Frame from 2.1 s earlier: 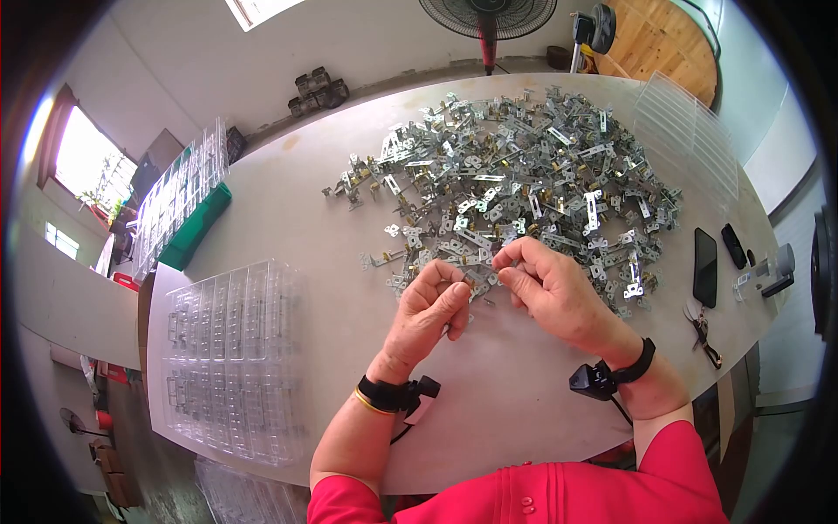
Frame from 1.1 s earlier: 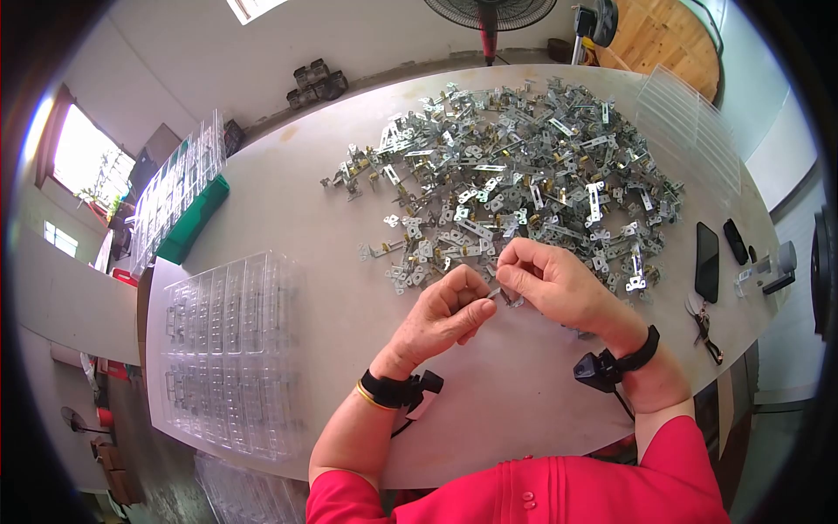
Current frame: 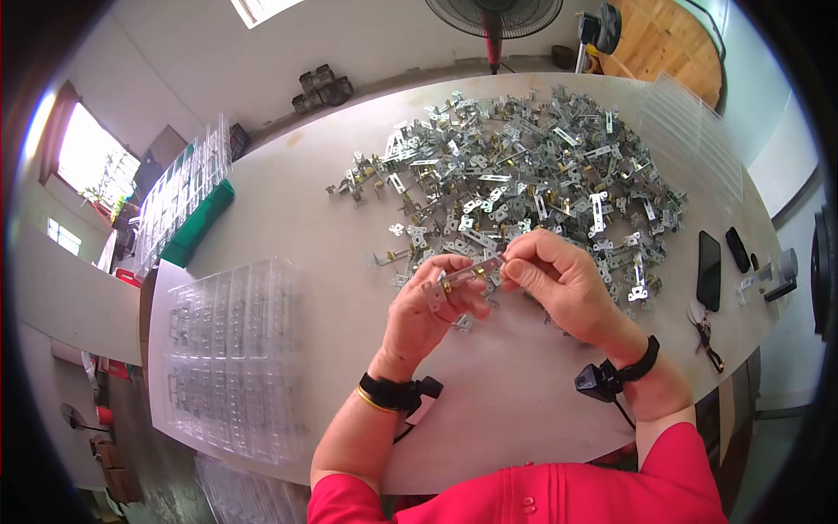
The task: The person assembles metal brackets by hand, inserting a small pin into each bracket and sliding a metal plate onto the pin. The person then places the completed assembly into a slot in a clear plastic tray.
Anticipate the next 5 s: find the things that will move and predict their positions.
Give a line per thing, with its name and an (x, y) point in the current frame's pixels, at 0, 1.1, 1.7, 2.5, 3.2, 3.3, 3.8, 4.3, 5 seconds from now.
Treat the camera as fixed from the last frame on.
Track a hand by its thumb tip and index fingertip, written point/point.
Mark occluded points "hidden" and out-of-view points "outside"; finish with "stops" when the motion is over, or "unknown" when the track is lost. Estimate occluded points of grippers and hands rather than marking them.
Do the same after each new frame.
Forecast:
silver metal bracket assembly: (461, 276) (468, 280) (475, 284) (460, 296) (462, 295) (471, 287) (486, 289) (501, 302) (488, 286)
thin metal pin tool: (499, 257) (486, 274) (485, 290) (496, 264) (494, 271) (492, 274) (492, 279) (493, 266) (503, 261)
left hand: (432, 265)/(468, 263) (456, 276)/(470, 290) (477, 293)/(477, 303) (450, 273)/(460, 287) (451, 275)/(465, 295) (455, 280)/(466, 295) (482, 302)/(481, 311) (501, 315)/(493, 313) (467, 282)/(480, 283)
right hand: (512, 268)/(509, 267) (502, 283)/(502, 283) (499, 292)/(497, 283) (508, 275)/(508, 274) (509, 279)/(510, 276) (508, 279)/(508, 274) (505, 277)/(495, 286) (506, 269)/(501, 271) (512, 267)/(511, 272)

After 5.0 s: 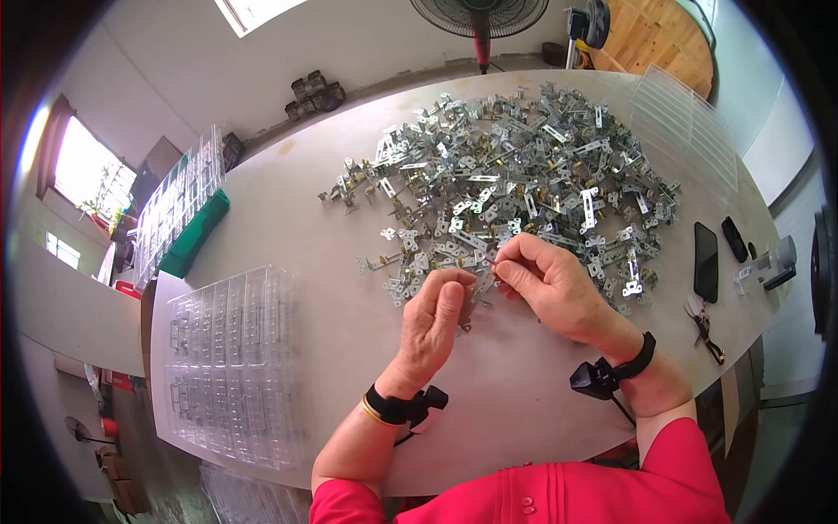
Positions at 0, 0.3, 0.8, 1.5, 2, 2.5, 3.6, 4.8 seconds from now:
silver metal bracket assembly: (478, 287) (482, 283) (485, 285) (472, 271) (479, 278) (481, 278) (491, 279) (450, 245)
thin metal pin tool: (491, 262) (494, 256) (497, 247) (488, 265) (483, 286) hidden (498, 241) (454, 389)
left hand: (456, 284)/(470, 284) (457, 284)/(475, 283) (483, 303)/(489, 306) (477, 292)/(466, 284) (479, 293)/(468, 281) (478, 295)/(467, 281) (492, 303)/(485, 284) (452, 267)/(447, 262)
right hand: (500, 267)/(500, 272) (503, 261)/(503, 266) (508, 254)/(504, 257) (502, 273)/(507, 269) (496, 288)/(501, 287) (494, 289)/(498, 290) (510, 253)/(507, 255) (471, 390)/(466, 382)

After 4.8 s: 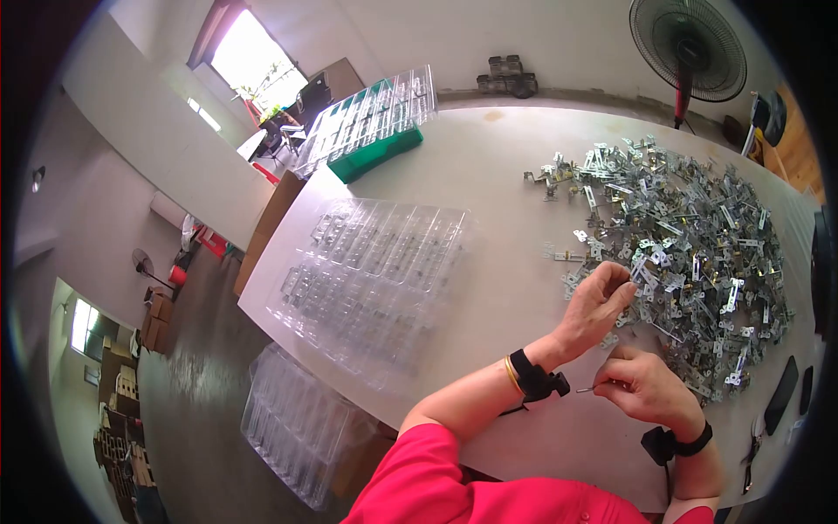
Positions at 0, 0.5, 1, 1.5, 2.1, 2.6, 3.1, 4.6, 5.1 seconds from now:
silver metal bracket assembly: (638, 270) (632, 235) (423, 156) (326, 209) (341, 219) (346, 220) (341, 208) hidden hidden
thin metal pin tool: (588, 389) (594, 380) (601, 379) (608, 375) (604, 370) (605, 370) (600, 369) (595, 364) (596, 364)
left hand: (633, 288)/(628, 282) (628, 250)/(627, 251) (422, 164)/(421, 166) (321, 215)/(315, 218) (339, 229)/(334, 228) (342, 230)/(338, 229) (339, 216)/(331, 218) (600, 293)/(596, 300) (601, 294)/(598, 302)
right hand: (601, 395)/(600, 387) (591, 386)/(594, 380) (592, 380)/(599, 377) (592, 379)/(600, 376) (588, 375)/(596, 374) (589, 376)/(595, 373) (589, 374)/(596, 367) (584, 375)/(586, 364) (587, 379)/(587, 367)

